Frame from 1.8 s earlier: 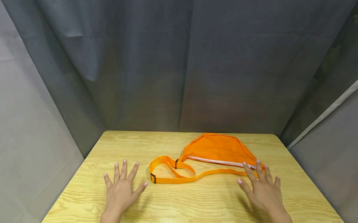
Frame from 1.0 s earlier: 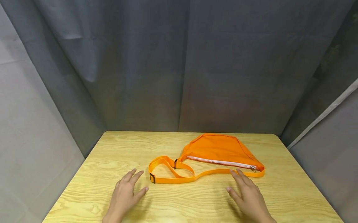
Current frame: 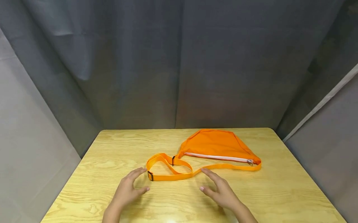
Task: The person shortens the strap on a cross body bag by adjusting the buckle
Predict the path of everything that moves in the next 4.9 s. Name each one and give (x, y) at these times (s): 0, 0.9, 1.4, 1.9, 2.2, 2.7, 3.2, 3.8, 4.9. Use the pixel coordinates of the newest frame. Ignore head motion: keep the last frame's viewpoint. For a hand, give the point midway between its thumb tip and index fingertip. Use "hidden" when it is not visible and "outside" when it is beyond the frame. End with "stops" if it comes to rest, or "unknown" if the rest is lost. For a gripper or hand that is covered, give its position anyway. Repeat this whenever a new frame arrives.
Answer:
left hand: (154, 177) (159, 172) (158, 170) (159, 170) (158, 170) (158, 172) (157, 175) (157, 175) (159, 178)
right hand: (205, 176) (194, 171) (185, 170) (178, 170) (175, 171) (176, 172) (176, 174) (176, 175) (176, 179)

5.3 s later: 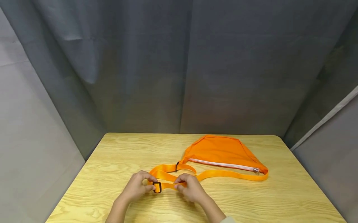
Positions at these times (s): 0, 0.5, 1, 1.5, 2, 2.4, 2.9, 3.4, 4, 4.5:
left hand: (162, 183) (168, 181) (173, 182) (172, 182) (172, 181) (172, 182) (172, 181) (179, 181) (180, 184) (182, 183)
right hand: (180, 184) (186, 180) (191, 177) (190, 177) (190, 176) (191, 178) (190, 177) (193, 178) (188, 181) (193, 184)

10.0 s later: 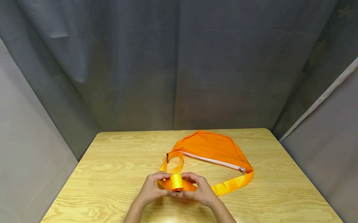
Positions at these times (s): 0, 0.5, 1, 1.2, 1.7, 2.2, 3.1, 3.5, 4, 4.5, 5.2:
left hand: (179, 182) (175, 182) (168, 182) (166, 182) (178, 181) (170, 182) (176, 183) (168, 185) (166, 183) (179, 184) (176, 186)
right hand: (184, 183) (185, 182) (186, 182) (186, 182) (184, 185) (184, 184) (183, 185) (184, 185) (185, 183) (183, 184) (193, 183)

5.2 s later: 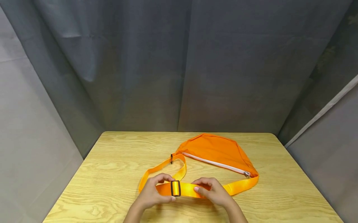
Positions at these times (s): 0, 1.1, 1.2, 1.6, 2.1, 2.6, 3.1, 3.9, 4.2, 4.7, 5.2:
orange crossbody bag with adjustable strap: (214, 152) (213, 153) (214, 153) (214, 153) (213, 153) (212, 154) (212, 155) stops
right hand: (197, 185) (191, 184) (191, 185) (192, 185) (196, 187) (195, 187) (193, 186) (192, 187) (190, 185) (185, 190) (186, 190)

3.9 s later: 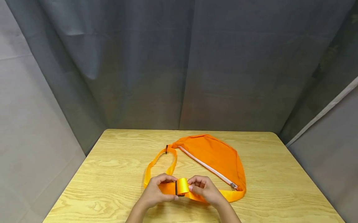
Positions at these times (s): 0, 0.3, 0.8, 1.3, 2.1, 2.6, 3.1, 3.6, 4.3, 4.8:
left hand: (183, 187) (183, 186) (183, 186) (182, 186) (175, 185) (167, 184) (180, 183) (180, 182) (170, 182) (167, 182)

